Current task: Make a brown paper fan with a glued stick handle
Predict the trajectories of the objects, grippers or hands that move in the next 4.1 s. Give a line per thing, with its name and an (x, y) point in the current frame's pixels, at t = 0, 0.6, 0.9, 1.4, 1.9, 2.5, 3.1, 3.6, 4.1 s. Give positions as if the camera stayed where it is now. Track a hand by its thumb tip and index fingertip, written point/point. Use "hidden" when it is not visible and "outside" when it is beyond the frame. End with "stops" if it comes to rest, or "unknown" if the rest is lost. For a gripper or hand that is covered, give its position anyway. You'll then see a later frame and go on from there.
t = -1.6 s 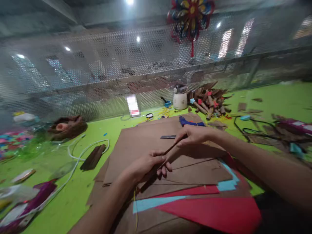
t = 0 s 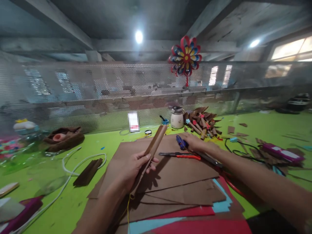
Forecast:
folded brown paper fan: (149, 160) (150, 162) (152, 162) (154, 162) stops
blue hot glue gun: (182, 142) (186, 133) (183, 133) (184, 133) (183, 137) (185, 134) (184, 138) (185, 137) (182, 143)
left hand: (153, 155)/(157, 160) (156, 157)/(159, 163) (158, 159)/(161, 164) (161, 159)/(164, 163) stops
right hand: (187, 146)/(180, 140) (194, 134)/(190, 136) (191, 140)/(191, 149) (193, 141)/(193, 149) (191, 146)/(192, 153) (191, 144)/(193, 149) (191, 149)/(188, 142) (191, 149)/(189, 143) (189, 154)/(186, 150)

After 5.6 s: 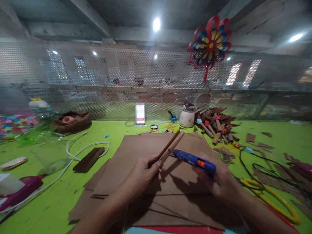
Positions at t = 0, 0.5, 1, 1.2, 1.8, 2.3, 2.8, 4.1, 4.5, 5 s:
blue hot glue gun: (195, 162) (195, 162) (196, 160) (194, 162) (194, 167) (192, 171) (191, 171) (191, 172) (196, 163) (191, 173)
yellow string: hidden hidden (125, 220) (125, 220) (125, 222) (125, 225) stops
right hand: (198, 169)/(194, 163) (198, 169)/(193, 162) (198, 168)/(194, 162) (197, 170)/(193, 163) (197, 175)/(192, 165) (195, 180)/(187, 168) (193, 180)/(186, 172) (193, 180)/(188, 173) (195, 174)/(191, 166) (193, 180)/(189, 177)

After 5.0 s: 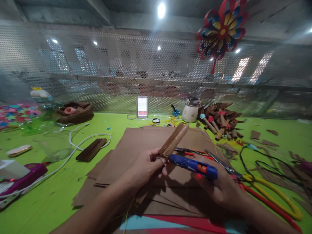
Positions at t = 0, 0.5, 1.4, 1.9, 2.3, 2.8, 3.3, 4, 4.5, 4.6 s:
blue hot glue gun: (194, 166) (195, 166) (201, 153) (209, 143) (214, 138) (216, 134) (206, 134) (188, 134) stops
yellow string: (127, 215) (127, 214) (128, 213) (131, 209) (132, 207) (133, 206) (129, 211) (125, 213) (124, 217) (124, 214)
left hand: (171, 159)/(172, 163) (171, 159)/(172, 165) (172, 160)/(174, 162) (174, 160)/(174, 166) (174, 159)/(173, 166) (174, 159)/(173, 165) (168, 157)/(169, 162) (162, 158)/(166, 156) (167, 160)/(170, 156) (167, 159)/(168, 145)
right hand: (195, 174)/(191, 171) (196, 175)/(192, 172) (201, 162)/(199, 160) (208, 152)/(206, 146) (210, 146)/(208, 141) (212, 143)/(212, 146) (202, 137)/(203, 135) (196, 138)/(191, 134) (197, 133)/(198, 131) (195, 136)/(195, 132)

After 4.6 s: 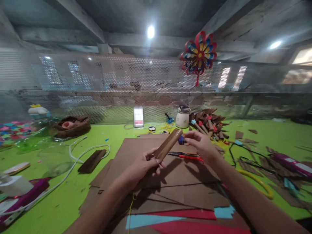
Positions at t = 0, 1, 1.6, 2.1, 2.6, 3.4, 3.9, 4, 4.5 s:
folded brown paper fan: (158, 157) (166, 163) (167, 168) (168, 168) (168, 165) (168, 165) (167, 171) stops
yellow string: (130, 211) (134, 205) (136, 205) (138, 207) (139, 208) (137, 217) (136, 223) (134, 227) (136, 224)
left hand: (164, 160)/(164, 149) (167, 167)/(170, 153) (169, 169)/(174, 157) (170, 169)/(174, 160) (173, 165)/(173, 159) (174, 163)/(168, 157) (174, 162)/(173, 166) (176, 161)/(175, 168) (176, 162)/(174, 168)
right hand: (185, 139)/(186, 136) (194, 143)/(187, 137) (201, 135)/(194, 145) (198, 132)/(190, 141) (180, 147)/(188, 125) (187, 138)/(191, 127) (188, 139)/(188, 131) (187, 139)/(186, 131) (173, 153)/(182, 131)

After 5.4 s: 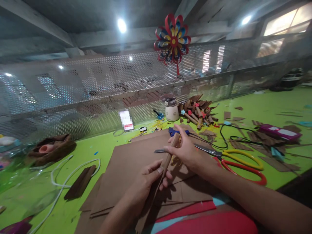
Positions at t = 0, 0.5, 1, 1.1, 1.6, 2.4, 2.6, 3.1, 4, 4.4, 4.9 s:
folded brown paper fan: (162, 170) (161, 170) (162, 170) (162, 168) (153, 175) (158, 177) (158, 178) (153, 177) (145, 148) (152, 147) (150, 148)
yellow string: hidden hidden hidden hidden outside outside outside outside (100, 208) (120, 215) (124, 163)
left hand: (167, 168)/(171, 165) (166, 167)/(169, 165) (166, 168)/(169, 166) (165, 169)/(169, 166) (155, 164)/(163, 164) (163, 167)/(168, 169) (165, 168)/(168, 168) (157, 167)/(162, 169) (94, 150)/(95, 147) (19, 105)/(42, 112) (148, 143)/(152, 143)
right hand: (167, 146)/(174, 125) (169, 142)/(172, 127) (174, 133)/(177, 123) (175, 131)/(177, 123) (171, 138)/(171, 144) (167, 145)/(168, 154) (164, 151)/(168, 155) (176, 135)/(180, 139) (168, 155)/(176, 162) (168, 156)/(174, 163) (160, 170)/(161, 170)

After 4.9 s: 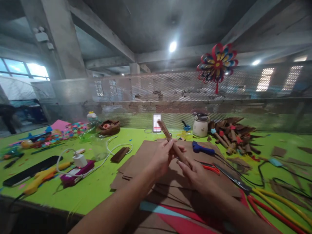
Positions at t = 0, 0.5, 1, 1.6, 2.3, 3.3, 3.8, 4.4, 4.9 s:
folded brown paper fan: (174, 144) (173, 151) (171, 151) (169, 153) (177, 145) (175, 145) (175, 146) (193, 134) (187, 134)
yellow string: (155, 146) (161, 127) (162, 128) (160, 127) (159, 139) (155, 145) (149, 140) (160, 145) hidden
left hand: (174, 140)/(176, 142) (172, 147)/(176, 146) (173, 150)/(175, 151) (170, 150)/(173, 151) (155, 139)/(153, 135) (150, 138)/(151, 138) (143, 134)/(142, 136) (157, 157)/(158, 166) unknown
right hand: (178, 163)/(178, 165) (179, 163)/(176, 169) (175, 166)/(173, 175) (173, 172)/(171, 178) (188, 161)/(185, 161) (190, 160)/(186, 157) (194, 159)/(188, 155) (207, 148)/(202, 142) (192, 150)/(189, 150)

